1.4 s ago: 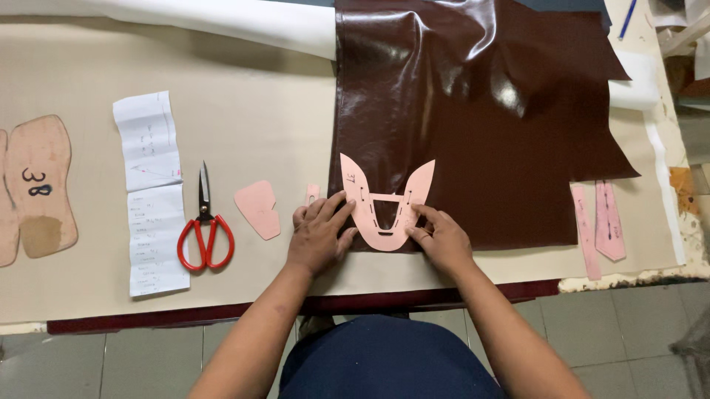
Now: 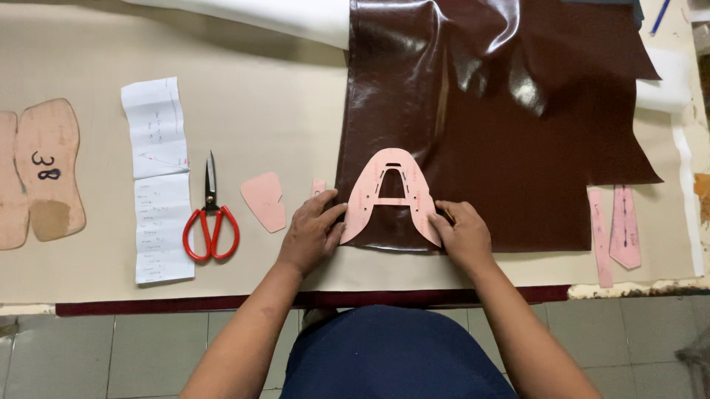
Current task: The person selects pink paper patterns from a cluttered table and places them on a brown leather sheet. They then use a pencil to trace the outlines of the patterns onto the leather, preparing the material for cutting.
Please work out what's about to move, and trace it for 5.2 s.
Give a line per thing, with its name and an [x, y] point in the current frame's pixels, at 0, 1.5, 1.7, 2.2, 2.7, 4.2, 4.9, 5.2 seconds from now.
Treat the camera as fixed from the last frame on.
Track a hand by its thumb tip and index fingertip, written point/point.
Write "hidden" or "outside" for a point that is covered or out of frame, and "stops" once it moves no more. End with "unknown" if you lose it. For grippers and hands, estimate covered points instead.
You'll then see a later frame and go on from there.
pink A-shaped paper pattern: [390, 195] [392, 195] [392, 195] [392, 195] [393, 194] [408, 228] [413, 207] [399, 207]
glossy brown leather sheet: [494, 120] [494, 120] [494, 120] [494, 120] [494, 120] [487, 136] stops
left hand: [342, 227]/[344, 207] [346, 228]/[346, 206] [346, 228]/[346, 206] [341, 224]/[344, 203] [347, 229]/[354, 212] [346, 216]/[330, 193] [346, 232]/[350, 212] [341, 239]/[353, 226]
right hand: [433, 216]/[438, 203] [436, 231]/[437, 213] [436, 232]/[437, 213] [436, 230]/[438, 212] [436, 229]/[437, 209] [573, 233]/[597, 231] [448, 239]/[455, 244] [439, 233]/[447, 231]

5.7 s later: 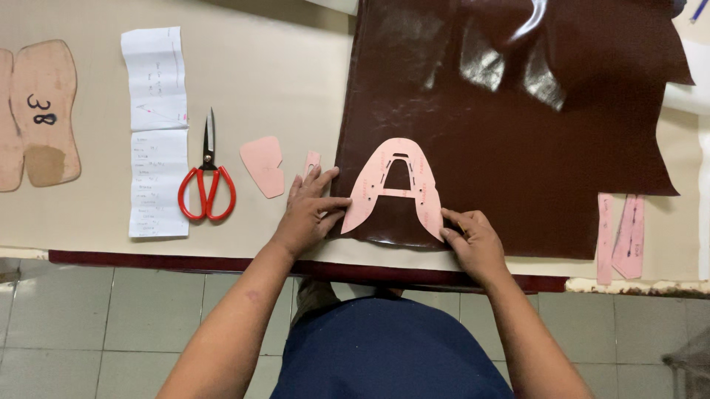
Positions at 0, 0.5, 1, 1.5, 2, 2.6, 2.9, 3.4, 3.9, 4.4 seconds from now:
left hand: [342, 216]/[349, 204] [344, 220]/[348, 201] [340, 215]/[348, 201] [336, 212]/[347, 201] [344, 220]/[347, 203] [344, 218]/[347, 201] [344, 217]/[348, 203] [423, 244]/[428, 208] [422, 246]/[413, 204] [433, 243]/[426, 211]
right hand: [443, 231]/[442, 213] [442, 234]/[440, 214] [441, 235]/[440, 216] [441, 235]/[439, 215] [443, 234]/[441, 214] [441, 234]/[440, 214] [442, 234]/[440, 215] [442, 235]/[441, 216] [394, 192]/[388, 193] [344, 221]/[345, 222]

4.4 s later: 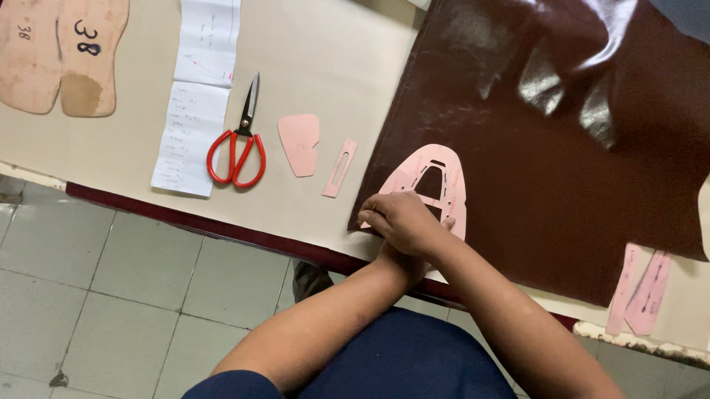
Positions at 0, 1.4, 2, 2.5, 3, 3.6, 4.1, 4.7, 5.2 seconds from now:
thin yellowish marking pencil: hidden [468, 207] [461, 264] [457, 265] [460, 234] [445, 237] [446, 210] [443, 203] [443, 172]
left hand: [443, 256]/[442, 223] [433, 258]/[445, 221] [426, 252]/[441, 221] [426, 253]/[441, 222] [427, 252]/[444, 222] [419, 257]/[441, 234] stops
right hand: [363, 216]/[363, 217] [471, 206]/[472, 206] [465, 267]/[465, 263] [459, 264]/[458, 261] [461, 239]/[462, 237] [445, 233]/[447, 233] [446, 212]/[450, 211] [447, 203]/[449, 203] [446, 171]/[451, 173]

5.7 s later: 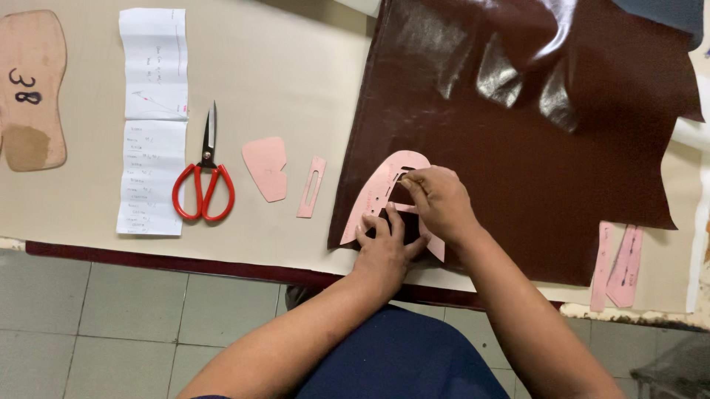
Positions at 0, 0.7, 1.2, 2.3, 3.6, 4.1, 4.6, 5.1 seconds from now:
thin yellowish marking pencil: [405, 177] [397, 190] [402, 176] [412, 167] [424, 179] [426, 187] [427, 195] [445, 203]
right hand: [406, 182]/[408, 181] [403, 188]/[402, 186] [405, 174]/[407, 174] [414, 166]/[415, 165] [428, 183]/[430, 180] [427, 189]/[430, 187] [428, 197]/[430, 194] [434, 201]/[430, 198]

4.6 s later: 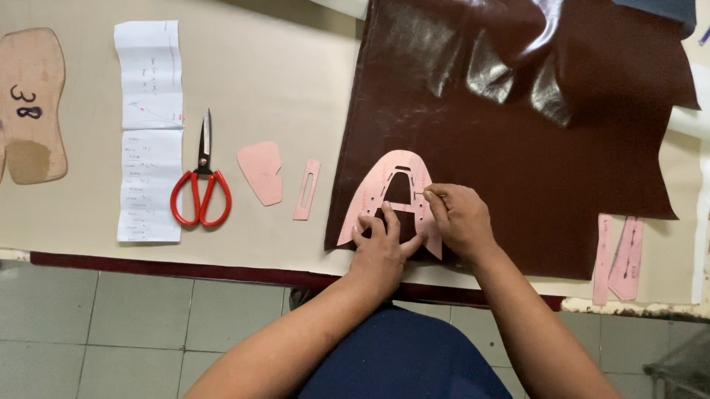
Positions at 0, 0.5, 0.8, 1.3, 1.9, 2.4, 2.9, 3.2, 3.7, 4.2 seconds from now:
pink A-shaped paper pattern: [397, 201] [398, 200] [398, 200] [397, 200] [397, 200] [400, 200] [400, 199] [398, 199] [397, 203] [522, 196]
thin yellowish marking pencil: [425, 194] [444, 201] [439, 207] [446, 213] [437, 217] [399, 199] [387, 210] [406, 199] [461, 218] [548, 235]
left hand: [405, 258]/[425, 232] [404, 259]/[426, 234] [407, 262]/[426, 235] [408, 263]/[425, 232] [405, 261]/[425, 228] [403, 265]/[404, 234] [401, 261]/[395, 226] [405, 260]/[413, 230] [385, 246]/[378, 215] [330, 229]/[314, 210]
right hand: [426, 195]/[429, 192] [432, 200]/[429, 196] [435, 204]/[433, 203] [436, 211]/[434, 209] [432, 215]/[430, 213] [386, 201]/[384, 195] [382, 211]/[381, 206] [398, 201]/[394, 198] [437, 225]/[440, 222] [529, 230]/[524, 235]

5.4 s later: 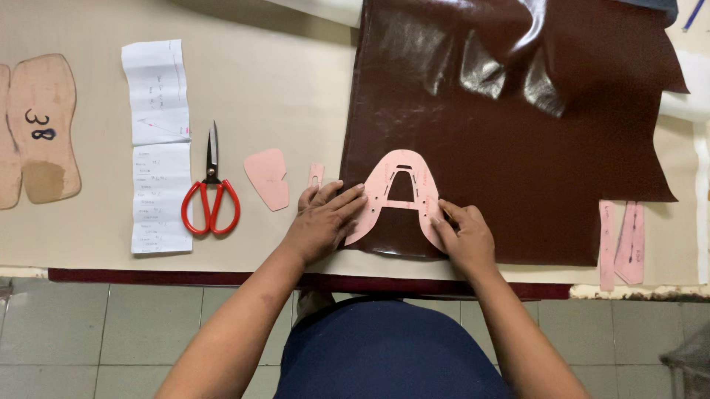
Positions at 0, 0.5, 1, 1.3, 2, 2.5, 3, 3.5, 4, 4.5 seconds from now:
thin yellowish marking pencil: [450, 221] [451, 222] [451, 221] [453, 222] [463, 214] [462, 230] [434, 226] [462, 201] stops
left hand: [355, 226]/[365, 199] [345, 219]/[355, 194] [353, 223]/[362, 200] [344, 217]/[361, 198] [355, 229]/[363, 203] stops
right hand: [435, 220]/[442, 203] [435, 226]/[442, 205] [436, 225]/[443, 204] [435, 225]/[442, 205] [456, 223]/[453, 212] [445, 232]/[443, 217] [439, 204]/[431, 212] [451, 202]/[444, 216] [451, 206]/[441, 211] [451, 208]/[441, 210]

